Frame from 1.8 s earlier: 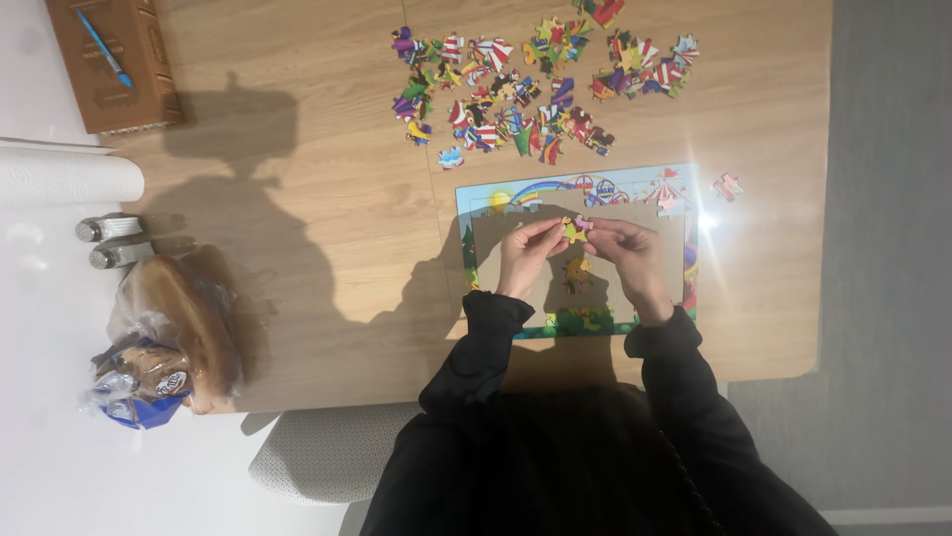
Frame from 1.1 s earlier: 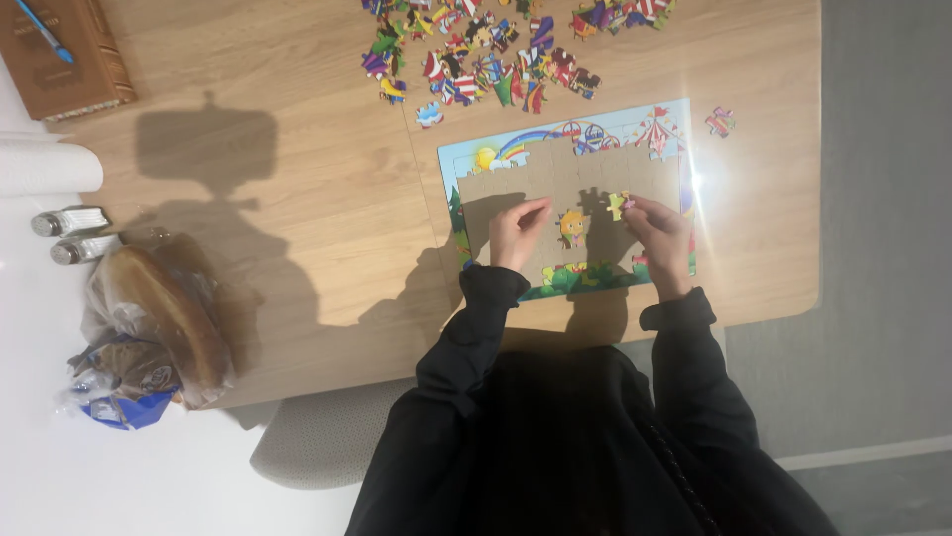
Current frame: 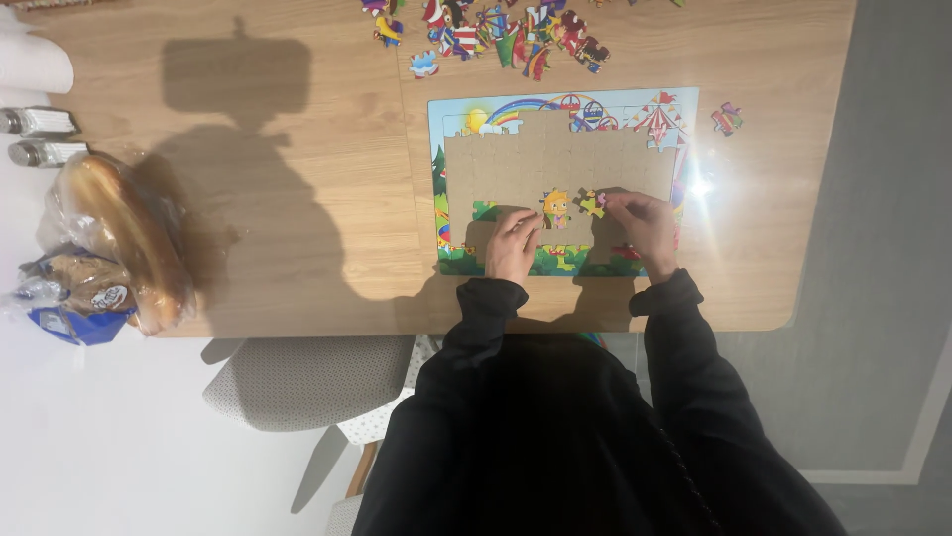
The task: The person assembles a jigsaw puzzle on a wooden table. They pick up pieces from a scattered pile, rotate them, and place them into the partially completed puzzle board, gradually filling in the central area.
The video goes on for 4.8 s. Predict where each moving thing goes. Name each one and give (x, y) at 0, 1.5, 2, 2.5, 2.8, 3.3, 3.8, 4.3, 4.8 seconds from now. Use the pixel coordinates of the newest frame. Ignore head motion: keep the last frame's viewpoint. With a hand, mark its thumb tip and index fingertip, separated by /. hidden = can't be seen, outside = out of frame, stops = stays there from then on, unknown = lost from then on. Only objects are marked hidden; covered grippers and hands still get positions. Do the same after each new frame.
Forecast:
yellow-green and pink puzzle piece: (593, 203) (588, 204) (585, 198) (556, 203) (536, 183) (535, 122) (601, 51) (608, 54) (615, 57)
red puzzle piece: hidden hidden hidden hidden hidden hidden hidden (556, 16) (544, 92)
left hand: (538, 230)/(541, 218) (543, 224)/(545, 212) (541, 222)/(542, 215) (546, 210)/(545, 199) (527, 189)/(523, 180) (529, 134)/(525, 126) (532, 89)/(533, 86) (567, 32)/(554, 2) (528, 93)/(529, 79)
right hand: (607, 205)/(605, 198) (599, 202)/(601, 191) (598, 194)/(600, 187) (562, 196)/(569, 187) (537, 184)/(544, 172) (543, 119)/(544, 107) (615, 50)/(616, 45) (620, 48)/(635, 28) (565, 90)/(559, 77)

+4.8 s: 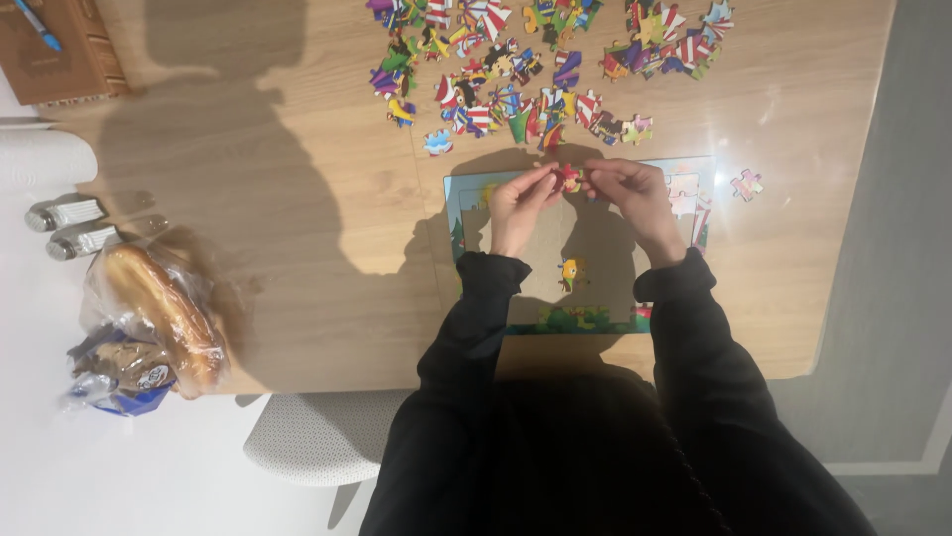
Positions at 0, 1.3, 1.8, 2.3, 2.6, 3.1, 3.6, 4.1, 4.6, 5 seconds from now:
red puzzle piece: (570, 177) (570, 249) (574, 225) (578, 183) (627, 125) (640, 125) hidden hidden hidden hidden
yellow star puzzle piece: (650, 28) (650, 28) (650, 28) (650, 28) (650, 28) (650, 28) (637, 59) (625, 86) (594, 139) (670, 132)
left hand: (554, 178)/(554, 163) (558, 247)/(556, 236) (565, 222)/(564, 211) (569, 183)/(566, 172) (575, 166)/(572, 157) (584, 155)/(587, 148) (576, 159)/(577, 152) (575, 146)/(578, 144) (581, 141)/(579, 130) (591, 142)/(593, 127)
right hand: (591, 176)/(584, 163) (605, 231)/(594, 222) (576, 226)/(576, 216) (577, 183)/(580, 168) (637, 127)/(643, 121) (640, 112)/(643, 110) (653, 44)/(656, 45) (619, 99)/(629, 73) (605, 137)/(602, 136) (678, 142)/(679, 144)

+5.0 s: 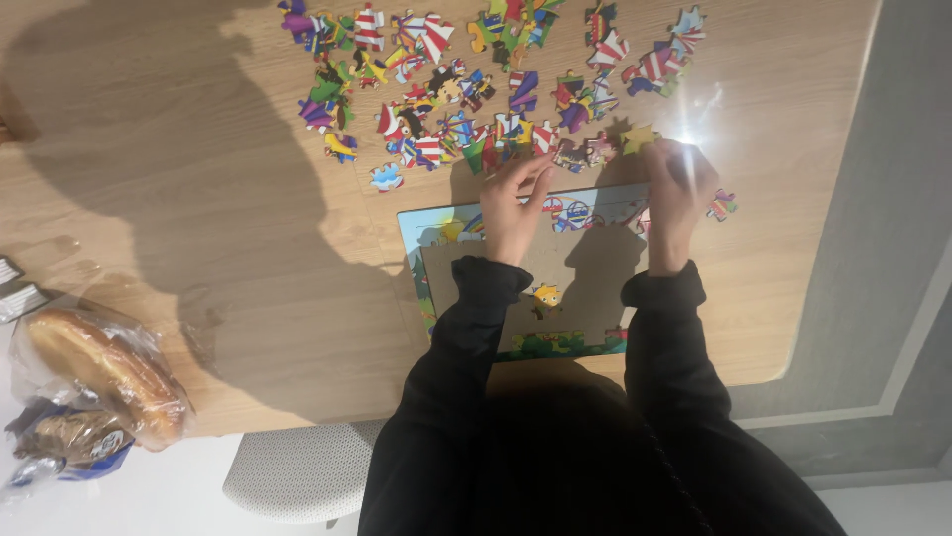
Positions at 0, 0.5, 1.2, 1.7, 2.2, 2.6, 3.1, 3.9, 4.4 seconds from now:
yellow star puzzle piece: (638, 138) hidden hidden hidden (650, 108) stops
yellow star and red puzzle piece: outside outside outside outside outside outside (499, 11) (574, 188) (615, 242)
pale blue striped puzzle piece: (687, 25) (687, 25) (707, 7) outside stops
purple puzzle piece: (643, 74) (672, 44) (686, 45) (684, 36) stops
left hand: (553, 172)/(553, 155) (596, 147)/(592, 101) (598, 155)/(588, 100) (558, 134)/(537, 80) (519, 134)/(505, 87) (501, 58)/(483, 13) (488, 9)/outside (521, 212)/(523, 195) (526, 268)/(528, 255)
right hand: (647, 157)/(649, 160) (623, 126)/(638, 64) (662, 111)/(689, 69) (596, 101)/(595, 59) (532, 15)/(525, 18) outside (499, 20)/outside (589, 201)/(589, 180) (629, 255)/(628, 243)

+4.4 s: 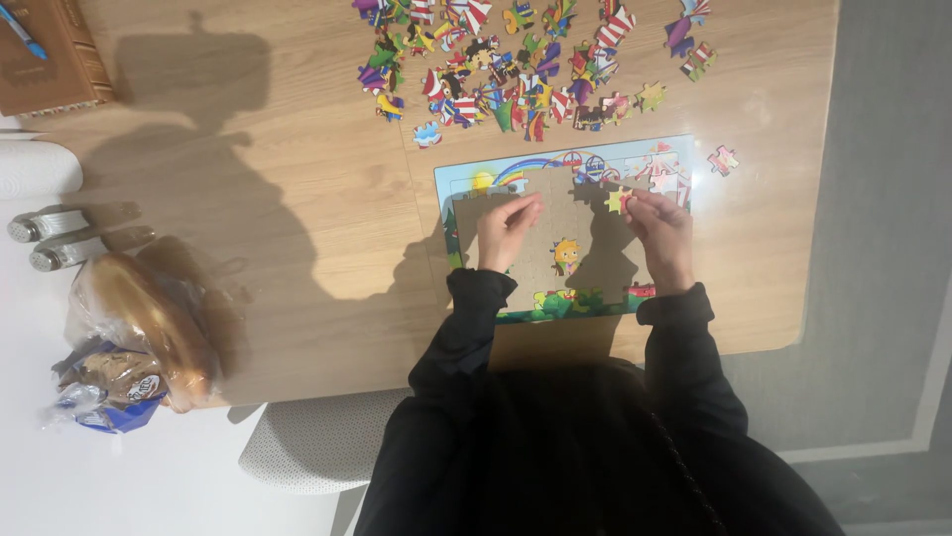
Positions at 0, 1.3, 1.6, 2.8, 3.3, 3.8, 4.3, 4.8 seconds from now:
left hand: (539, 207)/(540, 198) (479, 120)/(471, 87) (442, 106)/(436, 76) (411, 100)/(391, 69) (408, 114)/(381, 80) (397, 113)/(375, 86) stops
right hand: (633, 202)/(632, 193) (475, 85)/(473, 43) (465, 53)/(458, 15) (406, 60)/(383, 40) (391, 74)/(371, 59) (419, 94)/(396, 92) (414, 78)/(406, 67) (405, 56)/(376, 45)

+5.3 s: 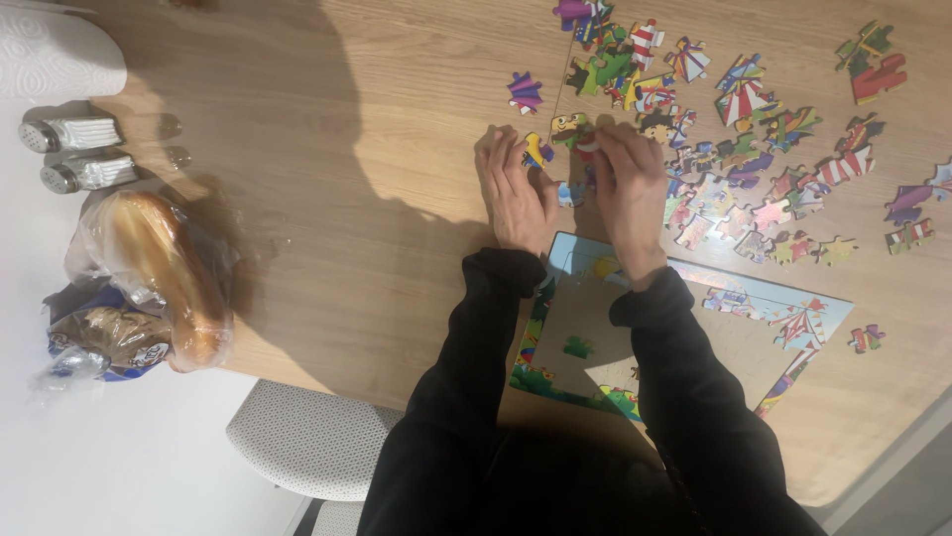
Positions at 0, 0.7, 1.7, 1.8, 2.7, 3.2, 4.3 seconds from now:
light blue cloud puzzle piece: (570, 194) (567, 197) (691, 347) (696, 352) (677, 367) (744, 370) (754, 355)
left hand: (539, 177)/(526, 141) (531, 176)/(532, 142) (561, 225)/(554, 205) (595, 271)/(592, 257) (662, 367)/(662, 354) (709, 368)/(719, 355) (684, 361)/(733, 342)
right hand: (602, 150)/(600, 136) (586, 217)/(581, 206) (691, 357)/(705, 344) (697, 363)/(711, 349) (682, 375)/(694, 366) (747, 379)/(753, 374) (758, 364)/(762, 377)

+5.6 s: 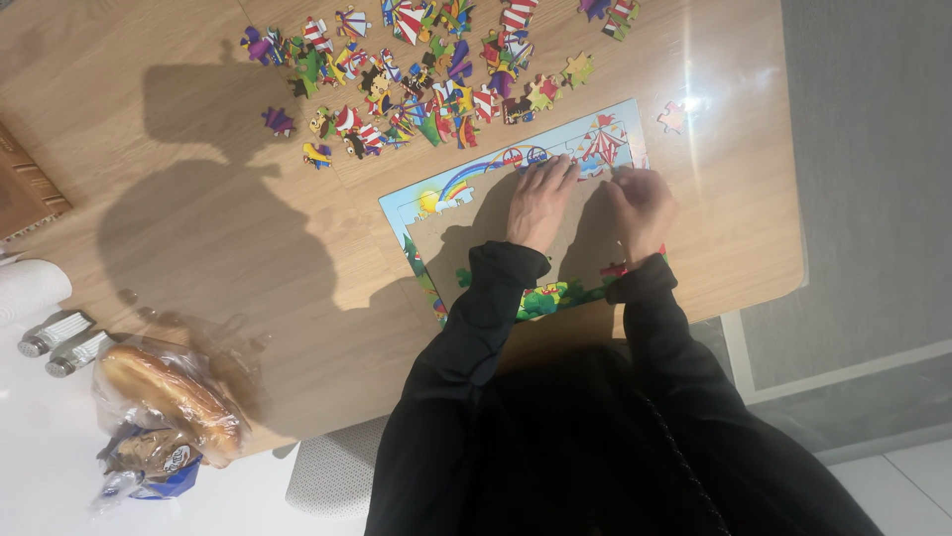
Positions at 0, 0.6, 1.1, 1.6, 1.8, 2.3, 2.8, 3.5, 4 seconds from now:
light blue cloud puzzle piece: (591, 168) (585, 164) (581, 163) (578, 178) (562, 180) (561, 189) (595, 184) (541, 188) (534, 186)
left hand: (558, 196)/(576, 167) (548, 197)/(572, 164) (545, 193)/(569, 164) (536, 180)/(550, 152) (524, 179)/(533, 157) (550, 191)/(550, 182) (549, 205)/(547, 189) (515, 202)/(523, 175) (508, 204)/(525, 175)
right hand: (608, 184)/(621, 179) (577, 179)/(605, 170) (577, 175)/(604, 168) (587, 184)/(596, 185) (570, 185)/(582, 184) (564, 200)/(571, 190) (604, 194)/(608, 190) (549, 195)/(555, 193) (540, 192)/(545, 192)

